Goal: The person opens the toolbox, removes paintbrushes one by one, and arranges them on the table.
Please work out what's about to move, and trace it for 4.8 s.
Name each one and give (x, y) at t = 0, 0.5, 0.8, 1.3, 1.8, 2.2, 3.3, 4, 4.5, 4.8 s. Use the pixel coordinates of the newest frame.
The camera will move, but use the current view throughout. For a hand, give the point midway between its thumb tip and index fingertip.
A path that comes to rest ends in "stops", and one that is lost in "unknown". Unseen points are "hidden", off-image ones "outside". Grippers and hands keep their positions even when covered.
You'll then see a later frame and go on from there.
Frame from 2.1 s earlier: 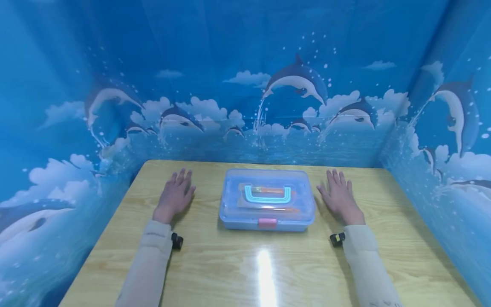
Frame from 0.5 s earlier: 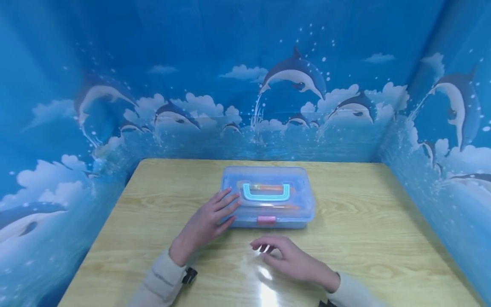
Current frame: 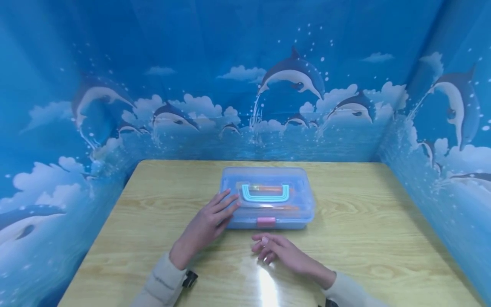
right hand: (256, 240) (264, 227) (265, 225) stops

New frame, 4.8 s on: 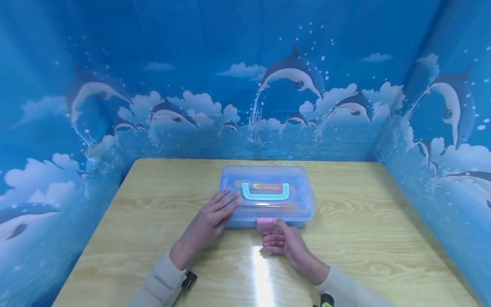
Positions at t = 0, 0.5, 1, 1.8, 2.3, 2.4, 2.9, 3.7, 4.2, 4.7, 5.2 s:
right hand: (268, 225) (268, 229) (270, 235) (271, 242) (272, 243) (273, 244) (274, 238) (277, 235) (295, 212) (301, 204) (303, 206)

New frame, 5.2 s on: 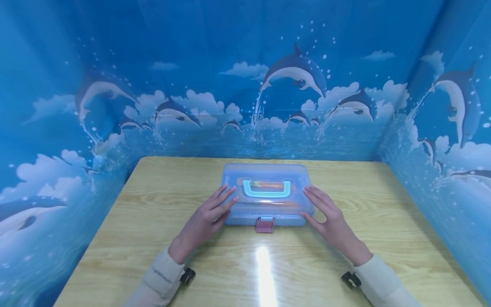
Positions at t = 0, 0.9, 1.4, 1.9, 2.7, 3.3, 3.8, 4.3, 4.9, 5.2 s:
left hand: (232, 207) (232, 207) (233, 207) (231, 201) (230, 193) (230, 189) (230, 188) (230, 183) stops
right hand: (304, 203) (304, 205) (304, 204) (305, 205) (309, 198) (310, 194) (311, 194) (311, 189) (311, 184) (312, 180)

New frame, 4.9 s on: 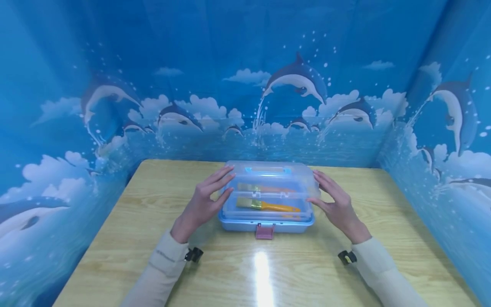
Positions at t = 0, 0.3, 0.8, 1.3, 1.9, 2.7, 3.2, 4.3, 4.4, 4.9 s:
blue plastic toolbox with clear lid: (269, 196) (269, 196) (268, 196) (268, 195) (268, 194) (268, 193) (267, 191) (267, 188) stops
left hand: (233, 183) (232, 186) (226, 206) (224, 224) (222, 233) (221, 233) (222, 232) (221, 234) stops
right hand: (312, 189) (312, 185) (312, 176) (311, 171) (311, 168) (311, 163) (311, 158) (310, 145) (310, 144) (310, 140)

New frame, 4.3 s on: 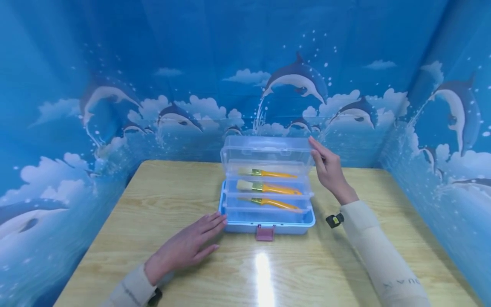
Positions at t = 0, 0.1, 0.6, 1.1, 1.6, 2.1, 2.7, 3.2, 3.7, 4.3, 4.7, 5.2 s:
left hand: (221, 235) (221, 236) (220, 237) (221, 237) (221, 237) (221, 237) (220, 241) (220, 241) (220, 245) stops
right hand: (311, 145) (311, 144) (310, 141) (309, 140) (308, 140) (305, 138) (304, 141) (304, 145) (302, 151) (297, 157) (296, 162) (296, 163)

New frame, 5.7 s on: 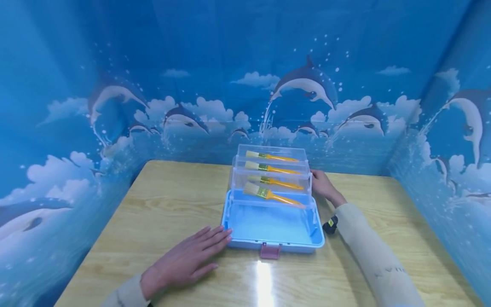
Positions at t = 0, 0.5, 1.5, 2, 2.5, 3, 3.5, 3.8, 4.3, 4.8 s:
right hand: (304, 171) (318, 175) (296, 190) (279, 192) (275, 197) (274, 197) (274, 197) (275, 199) (277, 197) (276, 193)

